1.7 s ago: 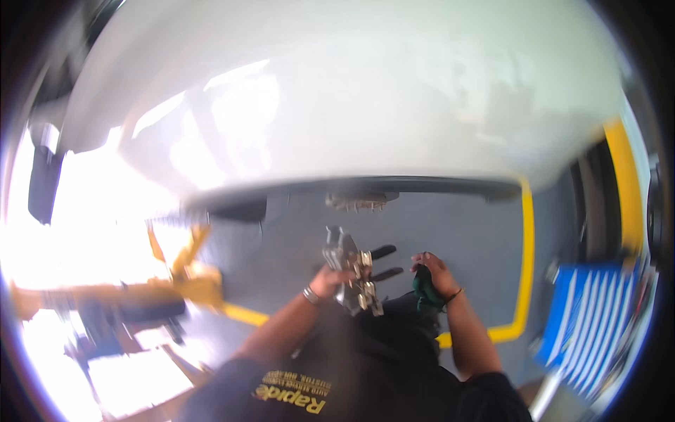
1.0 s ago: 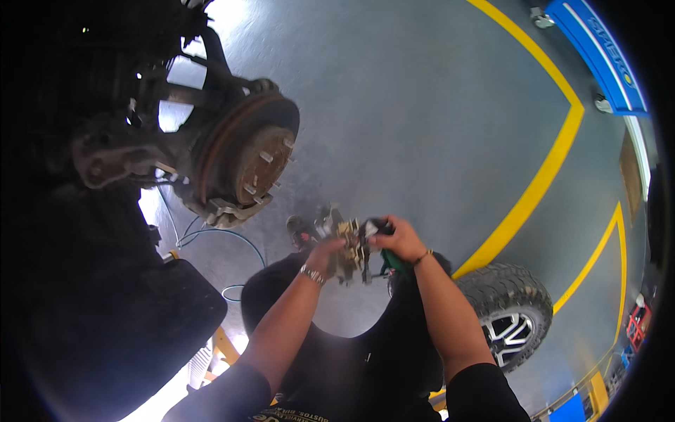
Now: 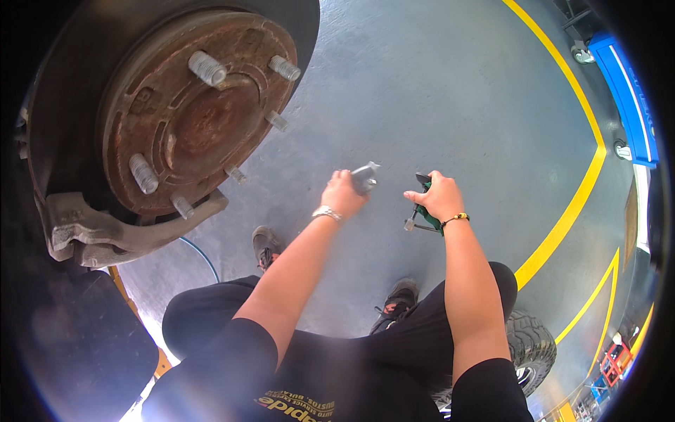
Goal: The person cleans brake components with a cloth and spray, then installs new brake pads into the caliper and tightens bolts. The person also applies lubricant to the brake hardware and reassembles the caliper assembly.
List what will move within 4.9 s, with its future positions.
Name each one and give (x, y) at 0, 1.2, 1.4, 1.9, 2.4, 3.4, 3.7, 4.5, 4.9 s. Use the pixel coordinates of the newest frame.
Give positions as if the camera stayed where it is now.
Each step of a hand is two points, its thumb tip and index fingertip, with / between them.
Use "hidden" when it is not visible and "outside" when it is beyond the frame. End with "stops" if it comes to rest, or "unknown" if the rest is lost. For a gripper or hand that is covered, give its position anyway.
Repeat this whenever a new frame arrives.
grey brake pads: (363, 178) (387, 167) stops
dirty green cloth: (429, 216) (450, 202) (435, 217) (411, 235) (133, 357) (69, 208) (70, 218) (77, 219) (88, 189)
grey brake caliper: hidden (70, 267) (55, 315) (63, 335) hidden hidden hidden hidden hidden
left hand: (367, 196)/(348, 178) (181, 163)/(192, 147) (170, 174)/(184, 154) (143, 190)/(157, 174) (59, 282)/(60, 265) (41, 136)/(53, 111) (37, 137)/(48, 130) (73, 110)/(72, 102) (70, 118)/(70, 112)
right hand: (408, 196)/(429, 184) (436, 181)/(455, 161) (411, 185)/(422, 166) (387, 207)/(394, 197) (137, 337)/(68, 295) unknown

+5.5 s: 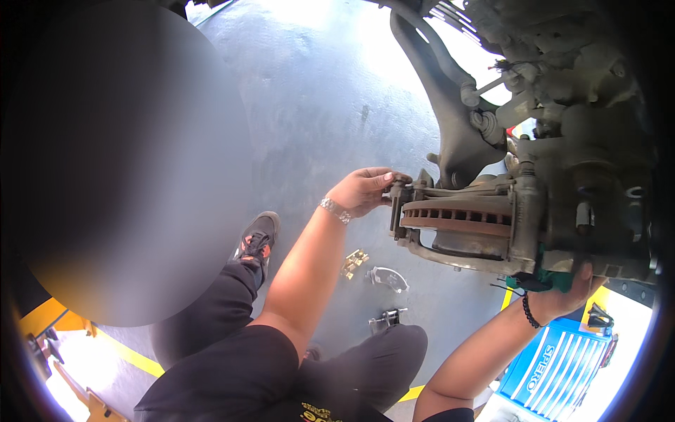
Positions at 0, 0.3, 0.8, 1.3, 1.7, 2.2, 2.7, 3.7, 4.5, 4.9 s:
dirty green cloth: (541, 280) (546, 288) (552, 298) (547, 294) (549, 296) (550, 288) (544, 284) (546, 272) (542, 358) (419, 365)
grey brake caliper: (596, 195) (599, 199) (600, 212) (603, 206) (602, 205) (601, 202) (598, 193) (595, 173) (511, 242) (491, 240)
metal caliper slide pin: (399, 187) (401, 173) (400, 162) (400, 167) (400, 185) (400, 184) (394, 190) (437, 206) hidden hidden
left hand: (391, 172)/(405, 178) (397, 154)/(406, 162) (394, 144)/(411, 149) (401, 152)/(404, 161) (400, 176)/(402, 181) (401, 176)/(397, 173) (394, 178)/(392, 177) unknown
right hand: (581, 267)/(605, 248) (590, 276)/(601, 260) (583, 270)/(597, 263) (584, 270)/(597, 262) (577, 267)/(591, 263) (594, 272)/(602, 254) (594, 267)/(606, 244) (568, 239)/(594, 209) (570, 353)/(589, 316) (443, 353)/(439, 352)

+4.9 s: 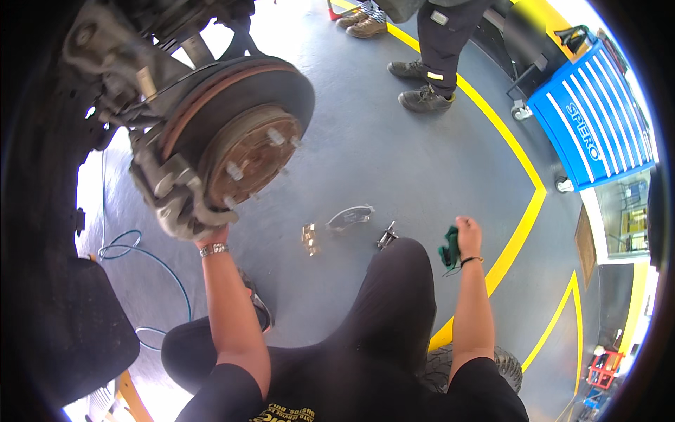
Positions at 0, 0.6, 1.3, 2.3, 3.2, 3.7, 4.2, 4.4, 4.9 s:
grey brake pads: (350, 217) (353, 209) (255, 232) (258, 254) hidden hidden hidden hidden hidden
metal piston spreader tool: (386, 236) (382, 240) (296, 219) (268, 222) hidden hidden hidden hidden hidden
dirty green cloth: (450, 249) hidden hidden (318, 287) (606, 340) hidden hidden hidden hidden
grey brake caliper: (169, 195) (158, 190) (146, 185) (146, 185) hidden hidden hidden hidden hidden
left hand: (220, 197)/(201, 186) (354, 221)/(345, 199) (264, 242)/(248, 235) (279, 278)/(264, 271) (646, 263)/(642, 261) unknown
right hand: (458, 218)/(457, 220) (391, 256)/(401, 235) (309, 236)/(315, 219) (342, 283)/(339, 279) (649, 254)/(645, 242) unknown

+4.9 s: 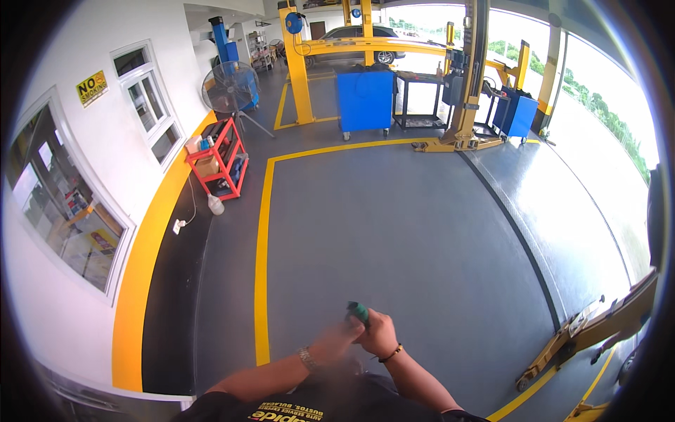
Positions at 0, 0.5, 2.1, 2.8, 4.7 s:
dirty green cloth: (359, 313) (387, 197) (398, 70) (398, 80) hidden
red grease cup with applicator: hidden hidden (413, 78) (413, 78) (404, 147)
left hand: (362, 328)/(363, 333) (346, 195)/(346, 193) (397, 73)/(397, 70) (396, 80)/(398, 78) (395, 136)/(408, 145)
right hand: (352, 319)/(357, 317) (395, 184)/(380, 186) (415, 85)/(414, 87) (412, 85)/(417, 83) (361, 101)/(371, 113)

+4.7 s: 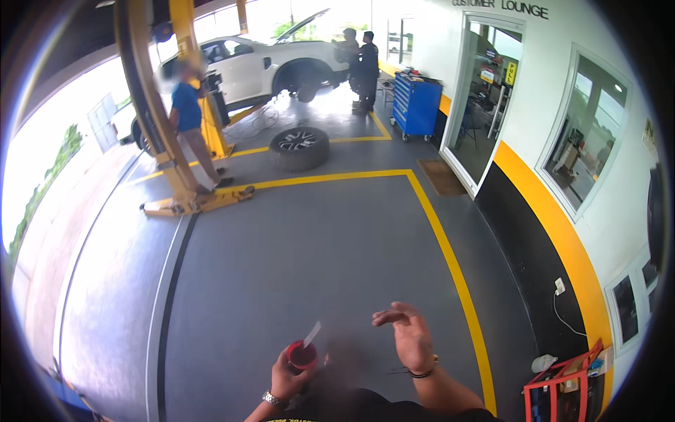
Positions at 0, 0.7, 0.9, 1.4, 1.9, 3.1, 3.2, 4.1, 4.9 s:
dirty green cloth: hidden hidden hidden (370, 169) (354, 142) (325, 122) hidden hidden (296, 137)
red grease cup with applicator: (302, 356) (351, 167) (337, 158) (365, 99) (348, 83) (313, 77) (312, 79) (303, 83) (292, 113)
left hand: (317, 365)/(297, 343) (359, 170)/(350, 166) (346, 158)/(338, 156) (369, 104)/(366, 102) (352, 85)/(348, 87) (317, 78)/(312, 79) (315, 80)/(311, 81) (301, 85)/(304, 85) (291, 115)/(294, 115)
right hand: (416, 340)/(389, 304) (425, 59)/(398, 53) (403, 83)/(387, 77) (365, 118)/(365, 113) (353, 97)/(349, 95) (319, 83)/(316, 85) (314, 83)/(311, 86) (300, 107)/(301, 110) (276, 103)/(276, 105)

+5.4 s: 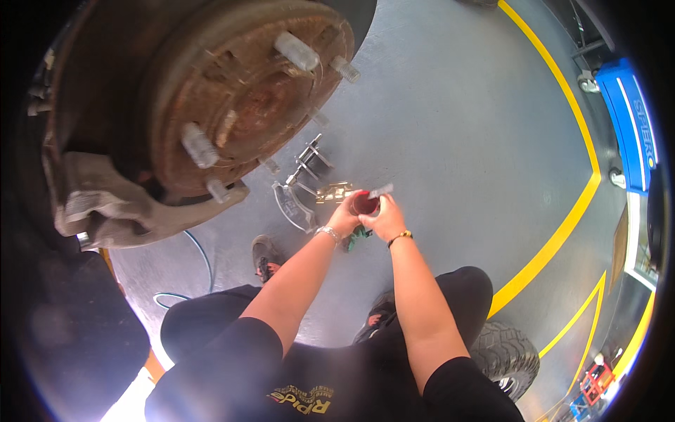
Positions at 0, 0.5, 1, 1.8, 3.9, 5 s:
grey brake caliper: (100, 216) (100, 216) (216, 117) hidden hidden hidden
metal caliper slide pin: hidden hidden hidden (48, 327) (186, 148) (226, 180)
red grease cup with applicator: (365, 205) (380, 192) stops
left hand: (371, 216)/(366, 189) (292, 248)/(287, 239) (225, 167)/(227, 140) unknown
right hand: (360, 215)/(371, 194) (377, 214)/(397, 203) (272, 265)/(259, 253) unknown

